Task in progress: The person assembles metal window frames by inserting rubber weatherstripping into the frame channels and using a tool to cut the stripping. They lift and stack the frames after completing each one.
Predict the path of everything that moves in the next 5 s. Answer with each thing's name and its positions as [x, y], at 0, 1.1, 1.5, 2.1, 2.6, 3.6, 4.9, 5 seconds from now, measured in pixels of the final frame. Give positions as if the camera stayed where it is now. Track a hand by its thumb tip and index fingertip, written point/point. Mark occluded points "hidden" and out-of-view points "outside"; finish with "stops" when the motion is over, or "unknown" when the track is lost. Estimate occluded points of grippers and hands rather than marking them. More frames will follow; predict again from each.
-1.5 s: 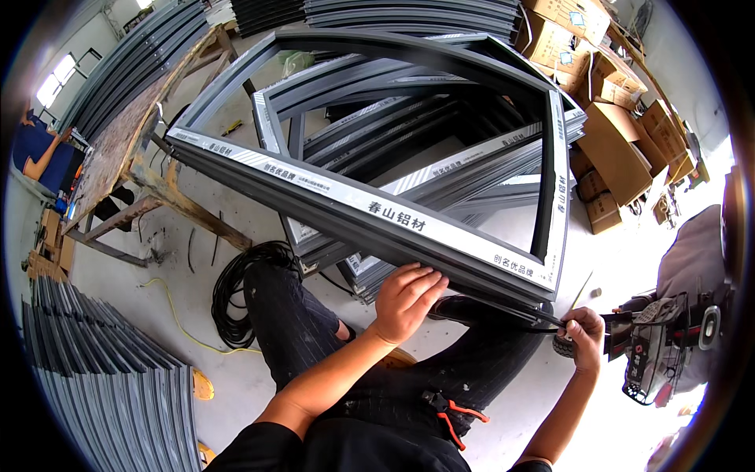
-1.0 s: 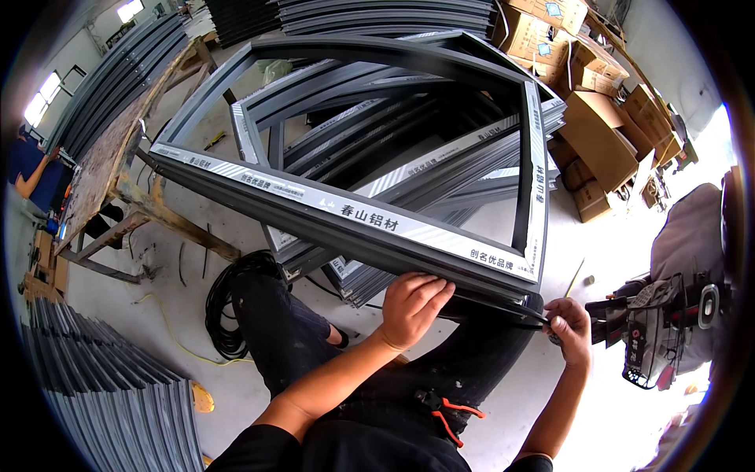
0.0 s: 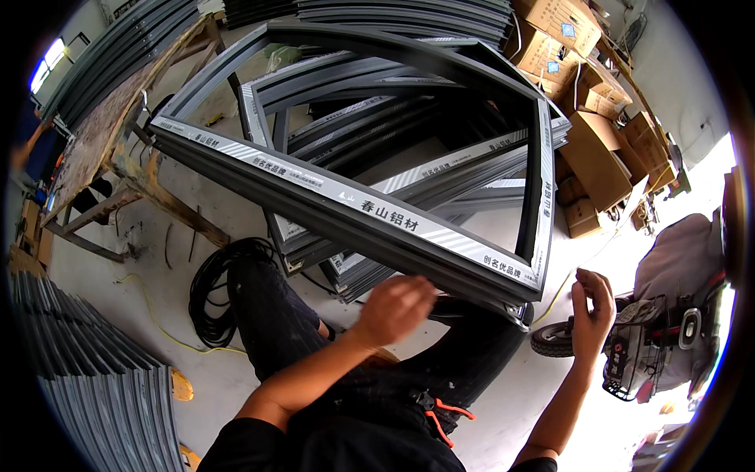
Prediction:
dark gray metal window frame: [366, 159] [415, 128] [408, 139] [416, 144] [421, 150] stops
black rubber weatherstrip: [513, 316] [513, 316] [348, 312] [339, 313] [361, 343] [385, 336] stops
orange-handled cutters: [439, 414] [439, 414] [439, 414] [439, 414] [425, 403] [405, 383] [348, 353] [347, 353]
left hand: [426, 305]/[432, 293] [319, 120]/[310, 112] [316, 262]/[333, 266] [316, 255]/[334, 268] [327, 344]/[350, 346] [342, 342]/[358, 352] [328, 352]/[321, 342] [328, 353]/[321, 341]
right hand: [578, 287]/[581, 273] [375, 248]/[401, 258] [361, 264]/[380, 251] [364, 277]/[378, 250] [421, 407]/[430, 380] [417, 393]/[401, 383] [383, 372]/[364, 336] [383, 372]/[363, 336]

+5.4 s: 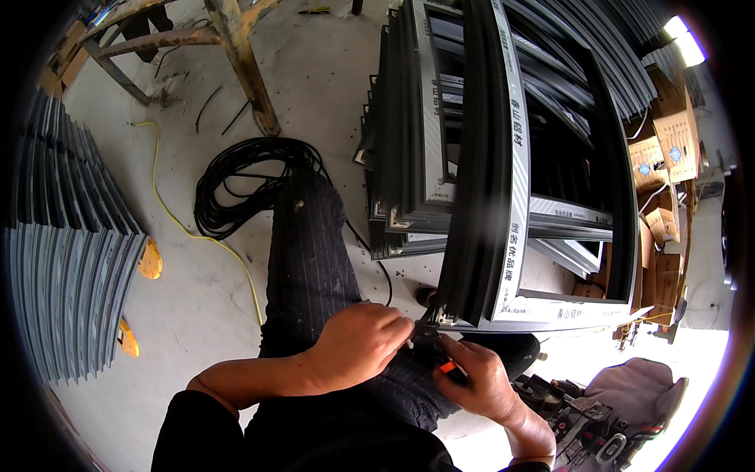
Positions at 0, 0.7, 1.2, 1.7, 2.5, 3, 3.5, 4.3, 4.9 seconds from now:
black rubber weatherstrip: [422, 322] [422, 323] [415, 322] [434, 323] [424, 333] [423, 337] [447, 335] [449, 327] [471, 335]
orange-handled cutters: [438, 355] [440, 357] [437, 400] [443, 406] stops
left hand: [400, 341]/[401, 329] [398, 337]/[402, 330] [407, 339]/[413, 338] [432, 340]/[426, 337] [443, 276]/[436, 288] [437, 307]/[425, 318] [432, 317]/[424, 326] [438, 324]/[431, 331] [442, 324]/[438, 337]
right hand: [442, 378]/[442, 334] [443, 375]/[445, 342] [433, 409]/[445, 386] [390, 373]/[423, 327] [420, 361]/[410, 357] [420, 360]/[411, 356] [458, 347]/[469, 341] [459, 336]/[467, 327] [502, 346]/[510, 329]

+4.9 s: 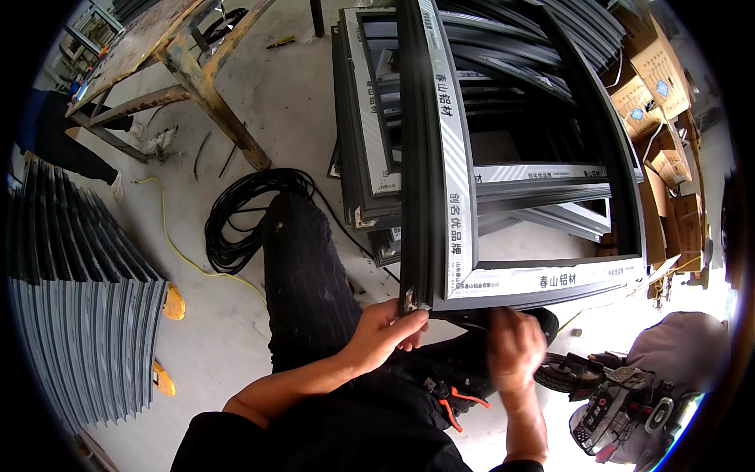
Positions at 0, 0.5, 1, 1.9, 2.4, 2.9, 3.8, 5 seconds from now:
dark gray metal window frame: [517, 153] [516, 145] [452, 140] [444, 129] [433, 130] [434, 130] stops
black rubber weatherstrip: [460, 322] [520, 310] [476, 278] [495, 346] [476, 356] [481, 353] stops
left hand: [422, 314]/[423, 328] [419, 314]/[420, 328] [259, 215]/[270, 234] [241, 108]/[250, 121] [256, 128]/[262, 140] [283, 159]/[295, 173] [368, 238]/[381, 258] [403, 274]/[405, 292]
right hand: [502, 329]/[503, 310] [636, 261]/[635, 253] [526, 289]/[534, 272] [525, 356]/[532, 348] [507, 360]/[503, 354] [502, 359]/[500, 354] [497, 365]/[497, 352] [492, 365]/[495, 351]

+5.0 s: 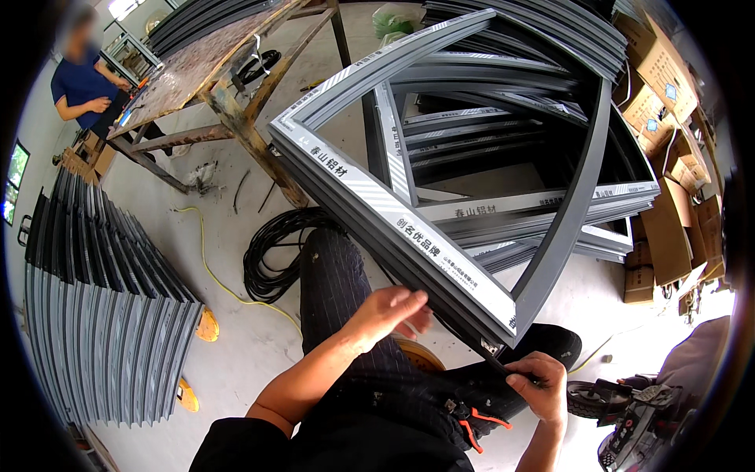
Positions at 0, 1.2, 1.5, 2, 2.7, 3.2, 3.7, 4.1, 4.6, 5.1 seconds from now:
dark gray metal window frame: [454, 165] [450, 164] [457, 169] [456, 163] [517, 98] [486, 119] [484, 136] stops
black rubber weatherstrip: [495, 363] [493, 360] [508, 361] [508, 361] [508, 361] [508, 361] [382, 284] [388, 284] [411, 293] [425, 299]
orange-handled cutters: [470, 420] [470, 420] [470, 420] [470, 420] [470, 420] [470, 420] [450, 397] [456, 377] [431, 316] [392, 291]
left hand: [424, 296]/[427, 314] [445, 313]/[447, 334] [356, 243]/[373, 258] [339, 238]/[360, 241] [337, 79]/[340, 93] [314, 116]/[311, 145] [366, 296]/[369, 297] [366, 290]/[374, 299] [374, 292]/[380, 303] [372, 295]/[374, 300]
right hand: [508, 381]/[511, 368] [502, 379]/[509, 364] [548, 329]/[556, 311] [499, 227]/[521, 245] [516, 159]/[523, 161] [502, 243]/[503, 220] [450, 406]/[453, 380] [470, 368]/[459, 356] [438, 352]/[437, 327] [413, 321]/[418, 309]

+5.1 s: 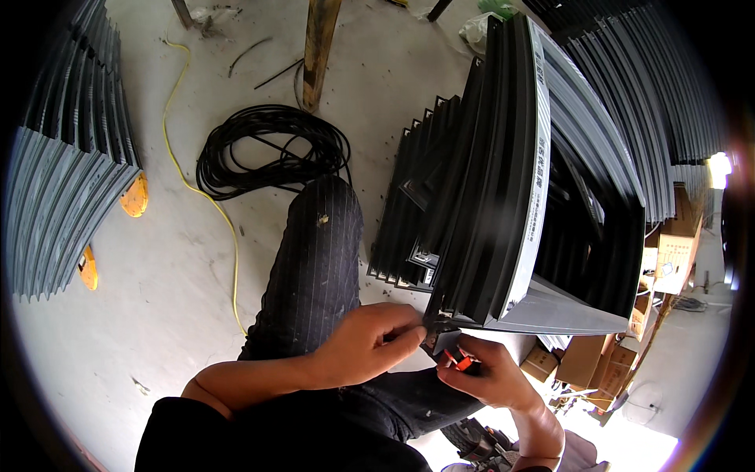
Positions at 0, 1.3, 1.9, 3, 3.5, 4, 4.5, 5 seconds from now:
black rubber weatherstrip: [428, 324] [408, 299] [407, 319] [415, 330] [433, 303] [433, 302] [447, 324] [489, 338]
orange-handled cutters: [454, 352] [396, 424] hidden [412, 436] stops
left hand: [421, 336]/[415, 337] [408, 327]/[415, 319] [421, 297]/[420, 285] [421, 285]/[423, 303] [421, 319]/[422, 315] [428, 309]/[422, 316] [439, 308]/[435, 316] [436, 310]/[430, 317]
right hand: [444, 375]/[447, 359] [397, 431]/[409, 416] [398, 350]/[417, 334] [438, 362]/[447, 352] [469, 335]/[471, 320] [467, 331]/[471, 318] [478, 358]/[489, 340] [602, 372]/[611, 361]

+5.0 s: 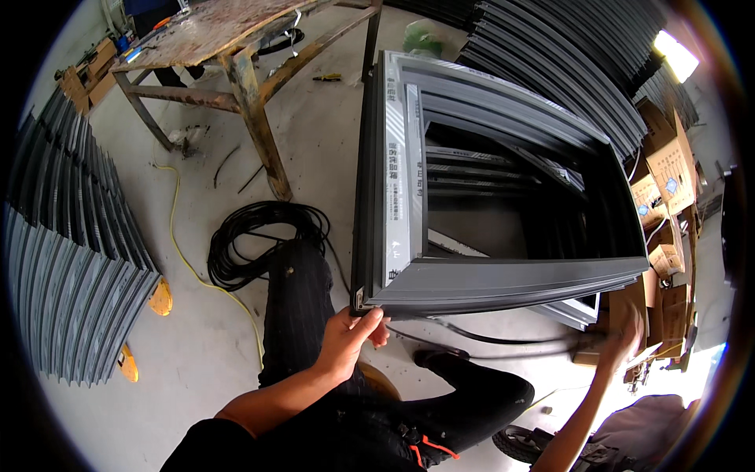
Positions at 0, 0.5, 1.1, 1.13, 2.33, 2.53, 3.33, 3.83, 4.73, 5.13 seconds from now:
dark gray metal window frame: [495, 195] [464, 174] [457, 173] [451, 172] [454, 178] [454, 178] [450, 182] [454, 184] [465, 188] [459, 192]
black rubber weatherstrip: [484, 337] [472, 268] [527, 324] [523, 323] [529, 309] [535, 314] [546, 318] [548, 318] [485, 361] [566, 416]
left hand: [378, 312]/[384, 322] [282, 216]/[286, 228] [265, 129]/[264, 142] [262, 129]/[261, 142] [328, 176]/[334, 192] [354, 193]/[360, 212] [273, 144]/[294, 163] [311, 168]/[319, 186] [326, 145]/[326, 155] [328, 143]/[326, 153]
right hand: [626, 320]/[630, 304] [518, 235]/[527, 255] [595, 340]/[603, 332] [596, 340]/[606, 332] [606, 339]/[602, 336] [607, 339]/[602, 337] [604, 341]/[601, 336] [604, 338]/[599, 337] [521, 399]/[534, 388] [574, 433]/[585, 428]

